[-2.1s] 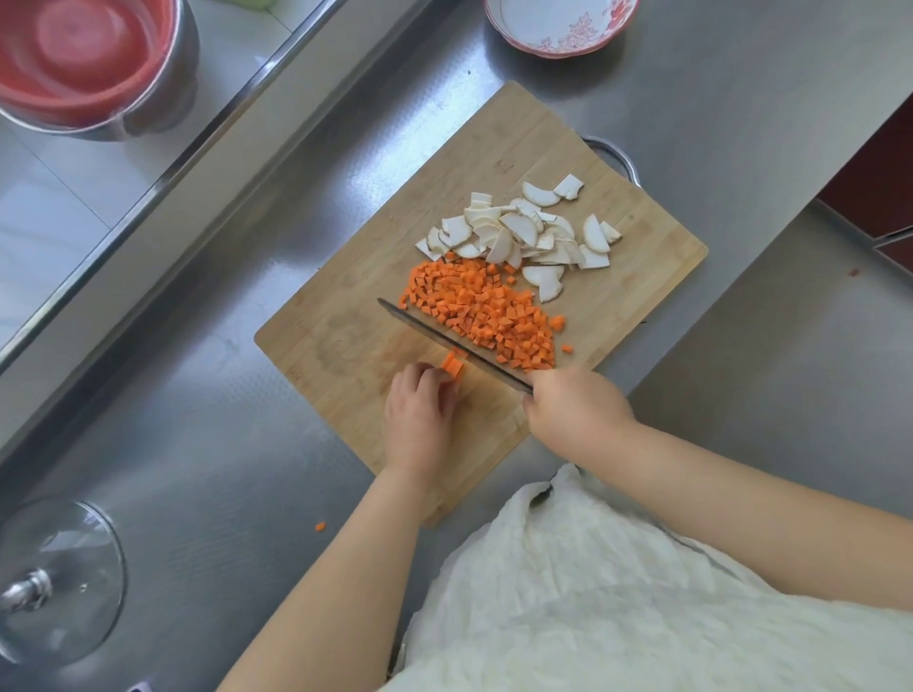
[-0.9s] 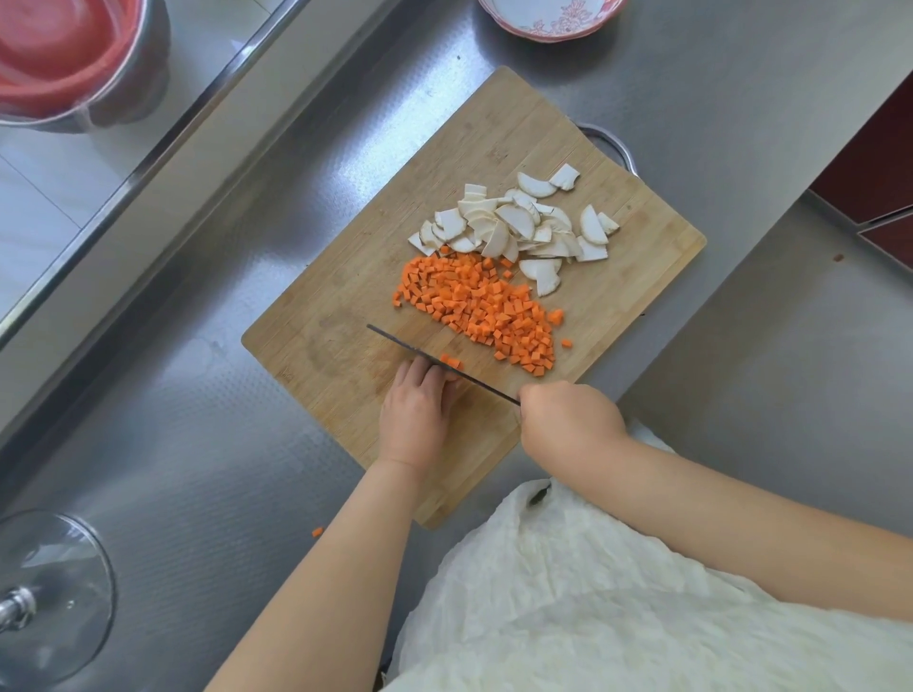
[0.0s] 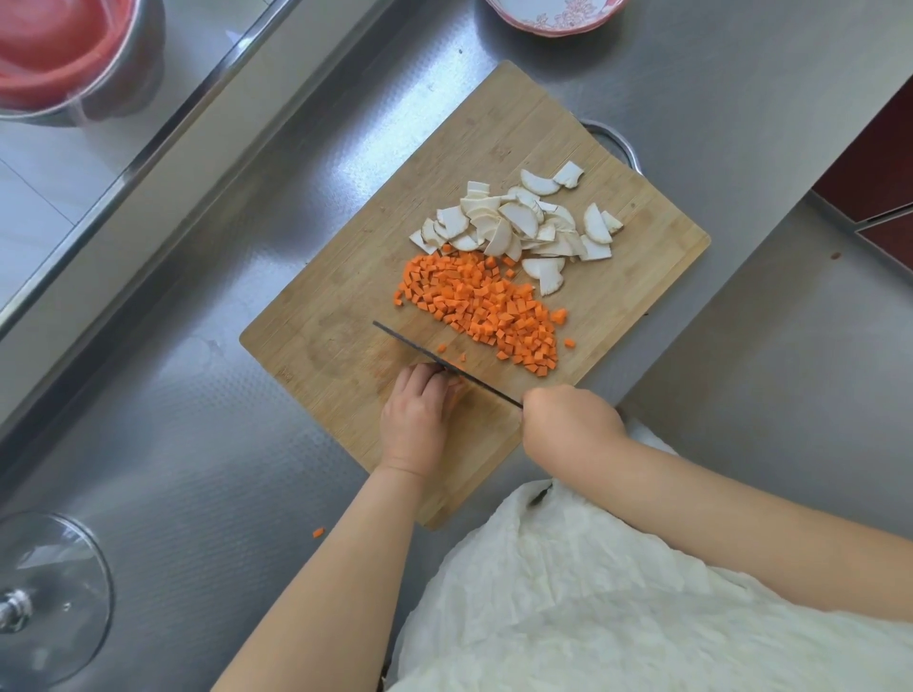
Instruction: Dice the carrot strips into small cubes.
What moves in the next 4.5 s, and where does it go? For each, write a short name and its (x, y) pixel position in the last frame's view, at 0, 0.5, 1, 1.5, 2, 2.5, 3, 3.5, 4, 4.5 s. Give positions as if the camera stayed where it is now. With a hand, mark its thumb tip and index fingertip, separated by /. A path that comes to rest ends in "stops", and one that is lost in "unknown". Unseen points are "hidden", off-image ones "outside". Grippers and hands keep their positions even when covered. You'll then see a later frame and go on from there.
cleaver with wooden handle: (449, 365) (448, 360) (443, 367) (433, 373) (447, 353) (429, 376) (434, 373) (427, 375) (428, 394) (427, 375)
bunch of carrot strips: (449, 377) (446, 376) (449, 387) (446, 391) (447, 394) (444, 401) (439, 394) (440, 407) stops
left hand: (453, 380)/(443, 381) (447, 390)/(441, 389) (447, 390)/(441, 390) (447, 397)/(441, 397) (447, 393)/(440, 397) (442, 402)/(438, 404) (436, 409)/(432, 408) (434, 404)/(430, 407) (438, 410)/(431, 410) (431, 412)/(429, 413)
right hand: (549, 411)/(536, 412) (516, 396)/(529, 405) (527, 411)/(528, 416) (520, 413)/(518, 418) (502, 401)/(520, 413) (525, 423)/(517, 423) (506, 413)/(516, 420) (496, 414)/(509, 419) (520, 427)/(514, 433) (487, 414)/(505, 422)

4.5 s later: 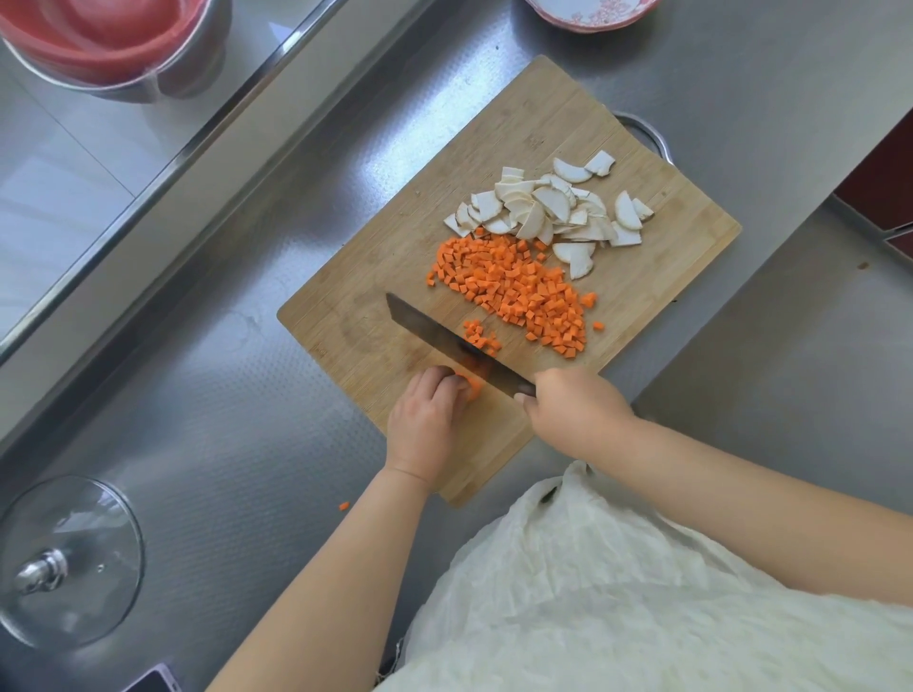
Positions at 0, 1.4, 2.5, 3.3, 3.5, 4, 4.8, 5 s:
cleaver with wooden handle: (459, 350) (442, 364) (443, 364) (439, 376) (450, 380) (496, 335) (584, 265) (605, 287)
pile of diced carrot: (511, 288) (511, 288) (511, 288) (511, 288) (511, 288) (504, 271) (546, 272) (557, 252)
left hand: (462, 387)/(458, 389) (459, 390)/(453, 391) (454, 397)/(451, 396) (417, 407)/(424, 415) (405, 401)/(417, 409) (352, 256)/(364, 254) (461, 218)/(476, 211) (608, 220)/(611, 247)
right hand: (518, 389)/(534, 398) (509, 401)/(522, 402) (503, 402)/(516, 403) (496, 408)/(511, 410) (503, 407)/(521, 410) (571, 331)/(553, 296) (672, 261)/(641, 245) (689, 300)/(659, 261)

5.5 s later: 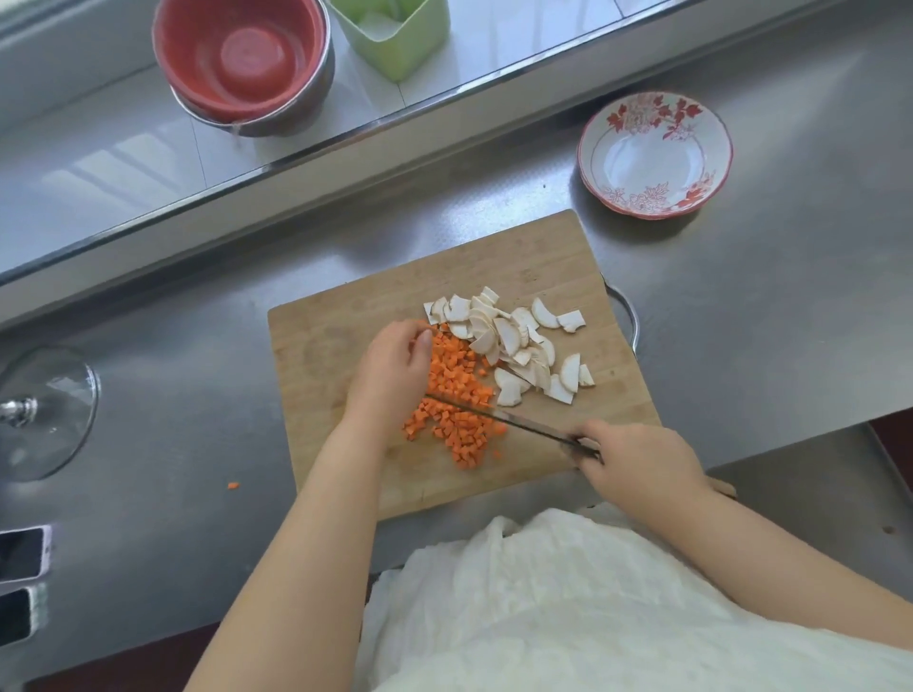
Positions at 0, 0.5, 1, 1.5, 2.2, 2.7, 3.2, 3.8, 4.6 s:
cleaver with wooden handle: (502, 419) (570, 415) (583, 385) (582, 378) (527, 370) (539, 339) (525, 371) (514, 359) (504, 341)
pile of white mushroom slices: (509, 340) (511, 336) (512, 324) (516, 317) (517, 323) (508, 315) (518, 318) (515, 318) (513, 310)
left hand: (423, 330)/(432, 327) (461, 377)/(485, 356) (484, 354)/(493, 340) (504, 352)/(495, 346) (458, 364)/(452, 341) (468, 364)/(458, 350) (441, 346)/(436, 343) (440, 332)/(433, 330) (432, 324)/(434, 319)
right hand: (568, 431)/(562, 416) (620, 444)/(629, 464) (629, 410)/(638, 433) (629, 403)/(641, 430) (571, 400)/(588, 431) (573, 369)/(585, 389) (564, 404)/(572, 430) (553, 384)/(565, 407) (546, 367)/(560, 390)

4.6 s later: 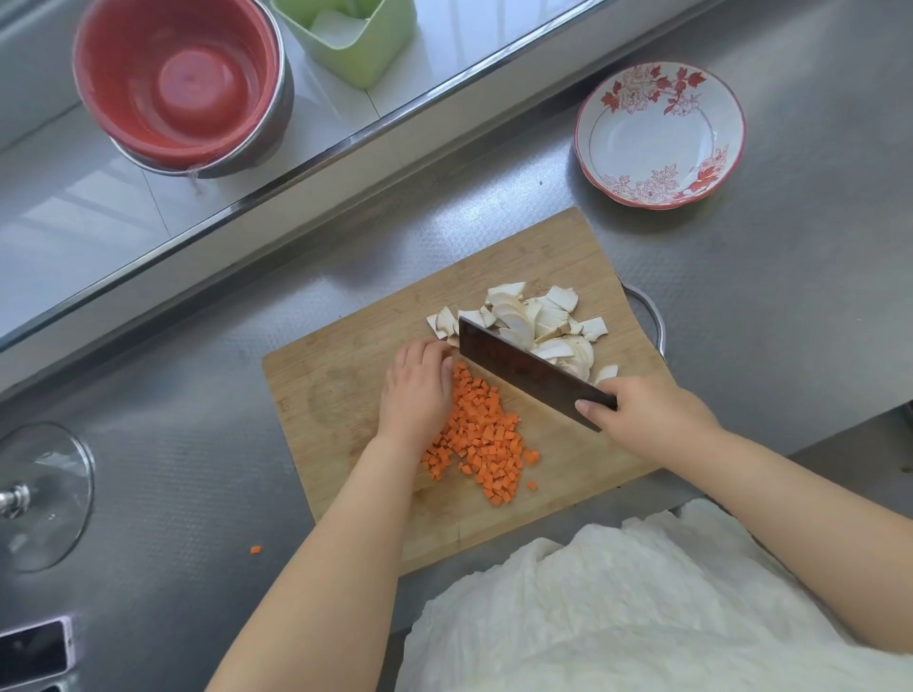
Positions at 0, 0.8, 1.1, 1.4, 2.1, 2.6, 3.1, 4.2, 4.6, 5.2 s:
cleaver with wooden handle: (528, 371) (505, 342) (547, 333) (564, 325) (569, 396) (519, 463) (456, 455) (374, 453) (398, 457) (458, 438)
pile of diced carrot: (474, 429) (474, 429) (474, 429) (474, 429) (474, 429) (472, 435) (441, 431) (381, 446) (384, 426) (384, 426)
pile of white mushroom slices: (528, 328) (545, 329) (560, 318) (544, 328) (557, 332) stops
left hand: (444, 356)/(444, 348) (429, 336)/(421, 303) (453, 336)/(452, 292) (496, 328)/(492, 292) (482, 377)/(477, 361) (448, 378)/(461, 350) (446, 386)/(471, 364) (371, 383)/(385, 379) (365, 450)/(395, 401) (374, 422)/(376, 418)
right hand: (579, 395)/(597, 420) (535, 382)/(534, 385) (577, 378)/(573, 384) (592, 383)/(585, 394) (606, 455)/(611, 487) (522, 539)/(547, 504) (414, 512)/(468, 496) (371, 522)/(399, 488) (421, 524)/(414, 554) (500, 480)/(502, 526)

